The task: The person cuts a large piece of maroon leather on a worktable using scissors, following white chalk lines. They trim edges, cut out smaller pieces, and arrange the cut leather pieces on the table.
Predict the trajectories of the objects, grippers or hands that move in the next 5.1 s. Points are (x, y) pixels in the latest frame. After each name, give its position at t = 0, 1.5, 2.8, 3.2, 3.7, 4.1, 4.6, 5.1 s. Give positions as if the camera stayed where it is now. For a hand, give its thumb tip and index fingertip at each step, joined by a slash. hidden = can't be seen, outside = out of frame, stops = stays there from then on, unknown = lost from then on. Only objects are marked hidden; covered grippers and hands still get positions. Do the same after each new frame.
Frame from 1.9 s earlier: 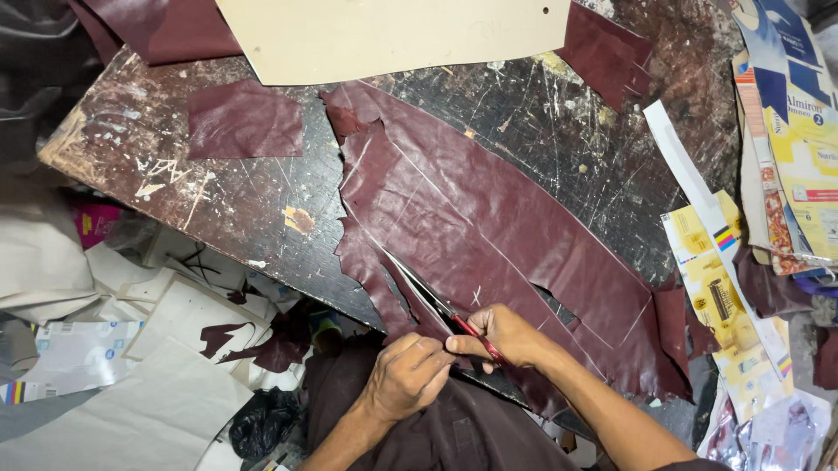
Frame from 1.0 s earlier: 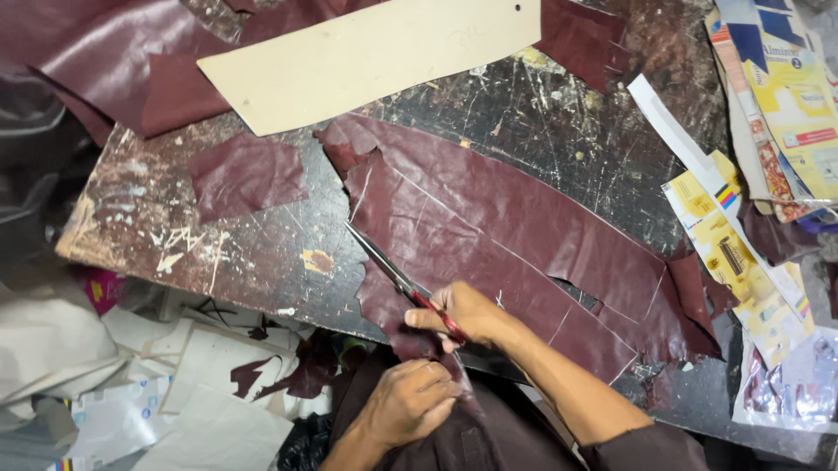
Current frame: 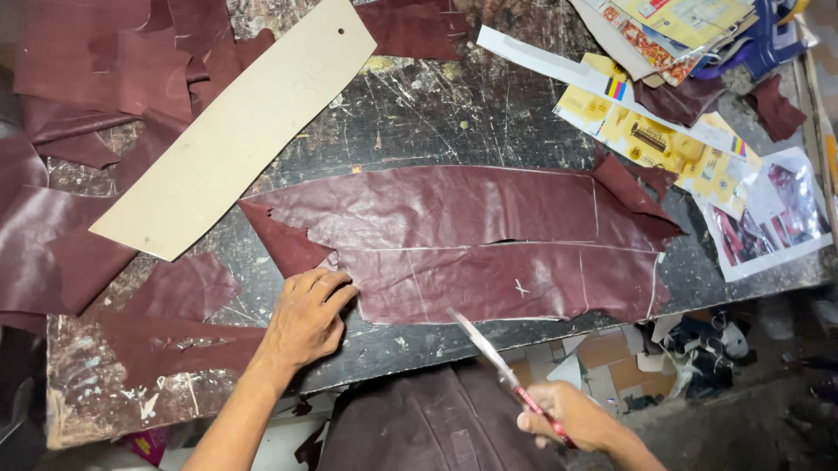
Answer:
red-handled scissors: (511, 379) (378, 329) (619, 282) (620, 250) stops
large curved maroon leather piece: (465, 222) (442, 219) (424, 215) stops
chalk-marked maroon leather strip: (498, 281) (489, 282) (389, 304) (412, 295) (399, 276) (369, 315) (428, 303) (452, 301)
left hand: (337, 316)/(354, 286) (351, 305)/(348, 296) (532, 363)/(514, 294) (337, 282)/(344, 233) (216, 316)/(213, 305) (235, 350)/(238, 337) (400, 314)/(402, 286) (432, 347)/(421, 306)
right hand: (517, 420)/(538, 424) (372, 353)/(386, 376) (605, 312)/(623, 319) (549, 281)/(548, 256) (585, 278)/(570, 264) (561, 324)/(544, 308) (486, 295)/(479, 290) (533, 295)/(533, 295)

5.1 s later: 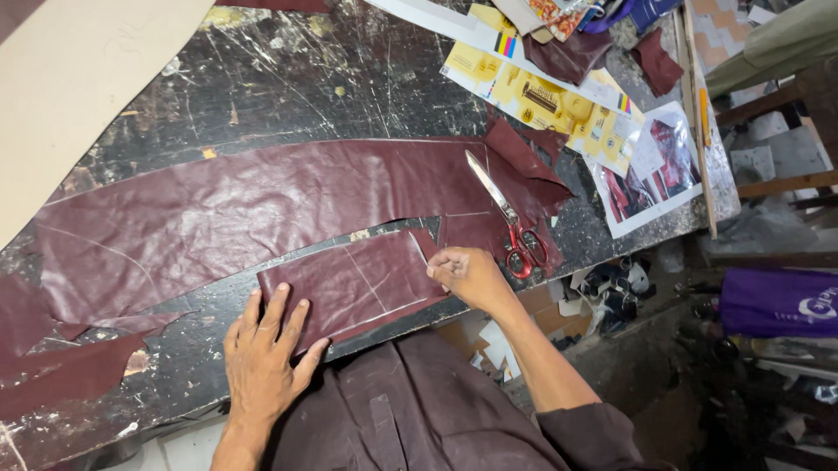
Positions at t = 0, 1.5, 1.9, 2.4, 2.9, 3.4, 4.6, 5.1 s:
red-handled scissors: (511, 217) (511, 217) (511, 217) (511, 217) (511, 217) (511, 217) (506, 273) (451, 269)
chalk-marked maroon leather strip: (351, 288) (362, 293) (369, 293) (362, 295) (353, 294) (374, 289) (295, 313) (297, 309)
left hand: (322, 343)/(303, 302) (334, 350)/(311, 292) (320, 350)/(315, 325) (317, 355)/(314, 346) (318, 353)/(311, 349) (360, 325)/(379, 291) (394, 294)/(382, 285) (396, 297)/(386, 291)
right hand: (430, 272)/(431, 272) (452, 288)/(453, 272) (454, 292)/(451, 277) (455, 293)/(453, 276) (452, 293)/(455, 281) (448, 288)/(461, 266) (523, 297)/(539, 298) (468, 296)/(487, 277)

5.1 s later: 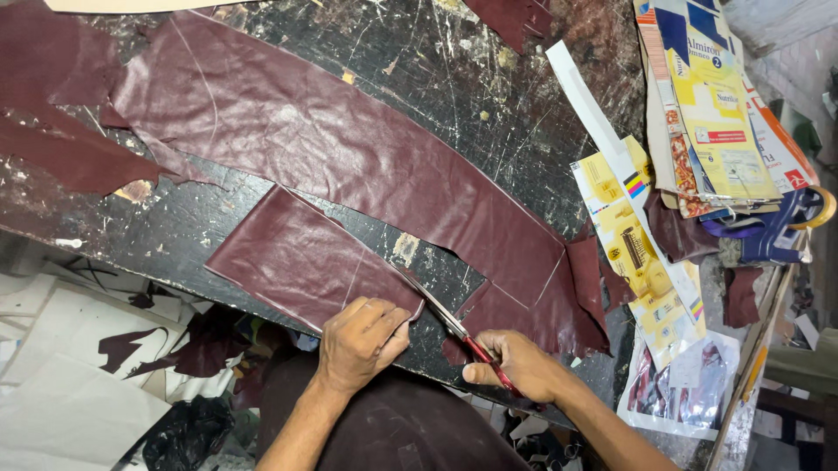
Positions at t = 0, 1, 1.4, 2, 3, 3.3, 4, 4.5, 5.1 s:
red-handled scissors: (465, 339) (459, 318) (413, 274) (415, 275) (484, 292) (522, 393) (529, 408) (536, 422) (478, 414)
large curved maroon leather piece: (354, 150) (354, 150) (354, 150) (354, 150) (354, 150) (354, 150) (354, 150) (377, 182) (411, 189)
chalk-marked maroon leather strip: (309, 266) (323, 262) (326, 260) (334, 259) (308, 269) (435, 309) (698, 313) (682, 341) (682, 341)
left hand: (405, 325)/(403, 312) (400, 326)/(399, 317) (397, 331)/(394, 323) (394, 329)/(391, 325) (377, 306)/(380, 298) (480, 283)/(481, 288) (788, 261)/(772, 246) (489, 320)/(503, 306) (482, 360)/(495, 351)
right hand: (463, 376)/(490, 371) (455, 348)/(478, 355) (408, 307)/(443, 306) (409, 311)/(445, 312) (462, 309)/(474, 327) (495, 404)/(495, 433) (510, 423)/(523, 440) (518, 436)/(514, 458) (461, 424)/(450, 439)

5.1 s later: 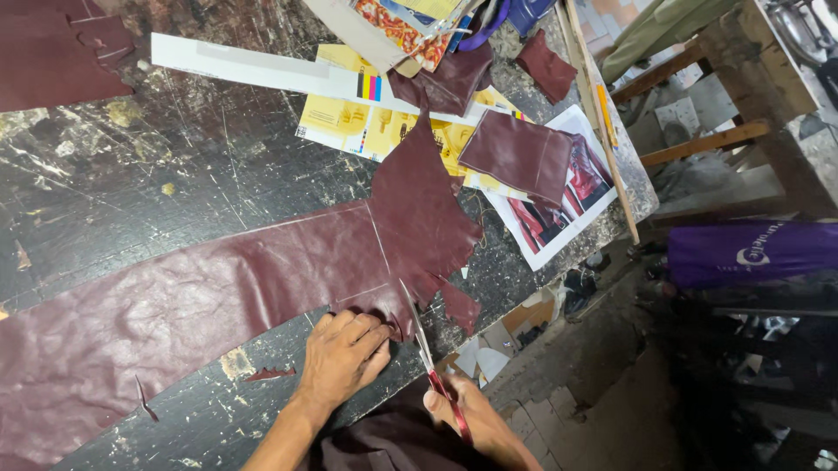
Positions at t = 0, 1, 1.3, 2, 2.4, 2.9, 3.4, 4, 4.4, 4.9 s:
red-handled scissors: (431, 370) (419, 330) (410, 307) (446, 363) (423, 359) (475, 344) (455, 366) (458, 371) (428, 336) (422, 331)
large curved maroon leather piece: (170, 321) (170, 321) (170, 321) (116, 316) (87, 328) stops
small maroon leather piece: (422, 216) (422, 216) (422, 216) (422, 216) (407, 205) (312, 276) (330, 268) (306, 267) stops
left hand: (386, 345)/(387, 332) (388, 345)/(391, 331) (387, 347)/(387, 334) (332, 239)/(322, 221) (370, 175)/(349, 191) (287, 339)/(228, 335) (326, 250)/(284, 207) (298, 321)/(279, 313) (384, 302)/(376, 286) (383, 301)/(383, 284)
right hand: (422, 395)/(433, 402) (404, 348)/(414, 368) (395, 320)/(407, 340) (448, 398)/(481, 401) (434, 396)/(459, 382) (469, 371)/(487, 391) (461, 399)/(486, 405) (462, 404)/(474, 410) (431, 354)/(437, 378) (413, 355)/(424, 372)

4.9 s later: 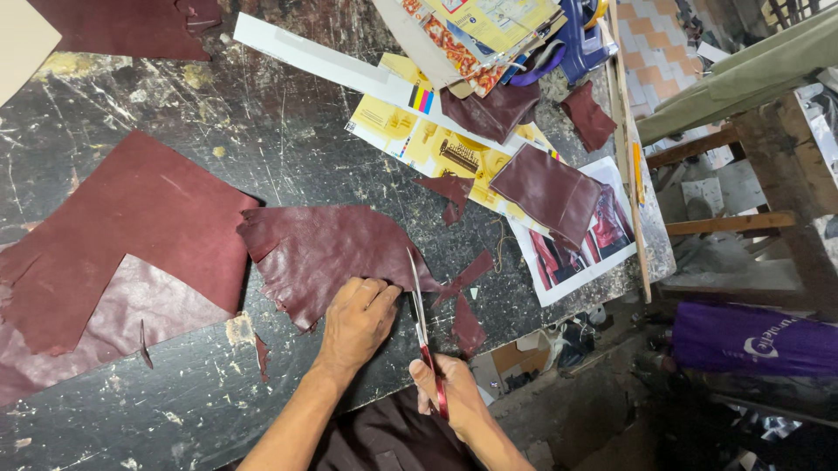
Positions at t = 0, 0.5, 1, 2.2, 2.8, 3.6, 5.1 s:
red-handled scissors: (424, 343) (423, 319) (457, 400) (440, 390) (423, 353) (423, 332) (426, 357)
small maroon leather piece: (327, 255) (324, 254) (356, 276) (354, 293) (354, 300) (330, 296) (324, 294)
left hand: (394, 304)/(398, 287) (396, 303)/(399, 288) (364, 358)/(366, 352) (336, 374)/(340, 353) (328, 381)/(335, 362) (373, 334)/(358, 314) (354, 355)/(352, 342)
right hand: (412, 364)/(417, 385) (408, 335)/(420, 358) (465, 427)/(472, 436) (438, 417)/(456, 433) (416, 378)/(435, 393) (424, 363)/(443, 373) (425, 391)/(445, 392)

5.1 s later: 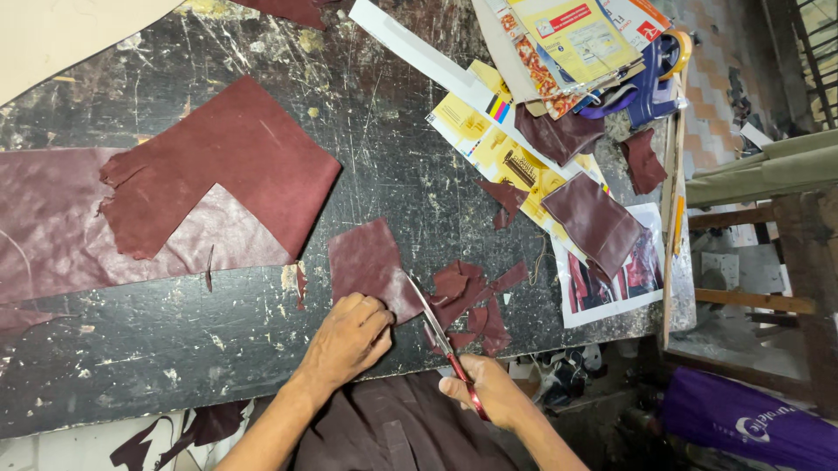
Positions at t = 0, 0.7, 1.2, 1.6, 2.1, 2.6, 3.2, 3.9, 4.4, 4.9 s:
red-handled scissors: (448, 351) (432, 327) (459, 270) (469, 223) stops
small maroon leather piece: (371, 268) (375, 270) (378, 280) (371, 277) (384, 246) (380, 303) (377, 300) (377, 296) (373, 283) (375, 286)
left hand: (386, 331)/(388, 318) (388, 326)/(388, 311) (351, 281)/(356, 249) (400, 378)/(428, 355) (359, 264)/(378, 247) (370, 340)/(365, 310) (364, 314)/(336, 292) (383, 343)/(397, 304) (364, 329)/(370, 308) (361, 323)/(369, 298)
right hand: (440, 384)/(456, 389) (417, 349)/(433, 368) (440, 308)/(447, 320) (466, 258)/(476, 243) (404, 259)/(395, 235) (402, 344)/(406, 327) (393, 309)/(416, 301) (410, 293)/(398, 278) (403, 314)/(405, 295) (458, 277)/(462, 265)

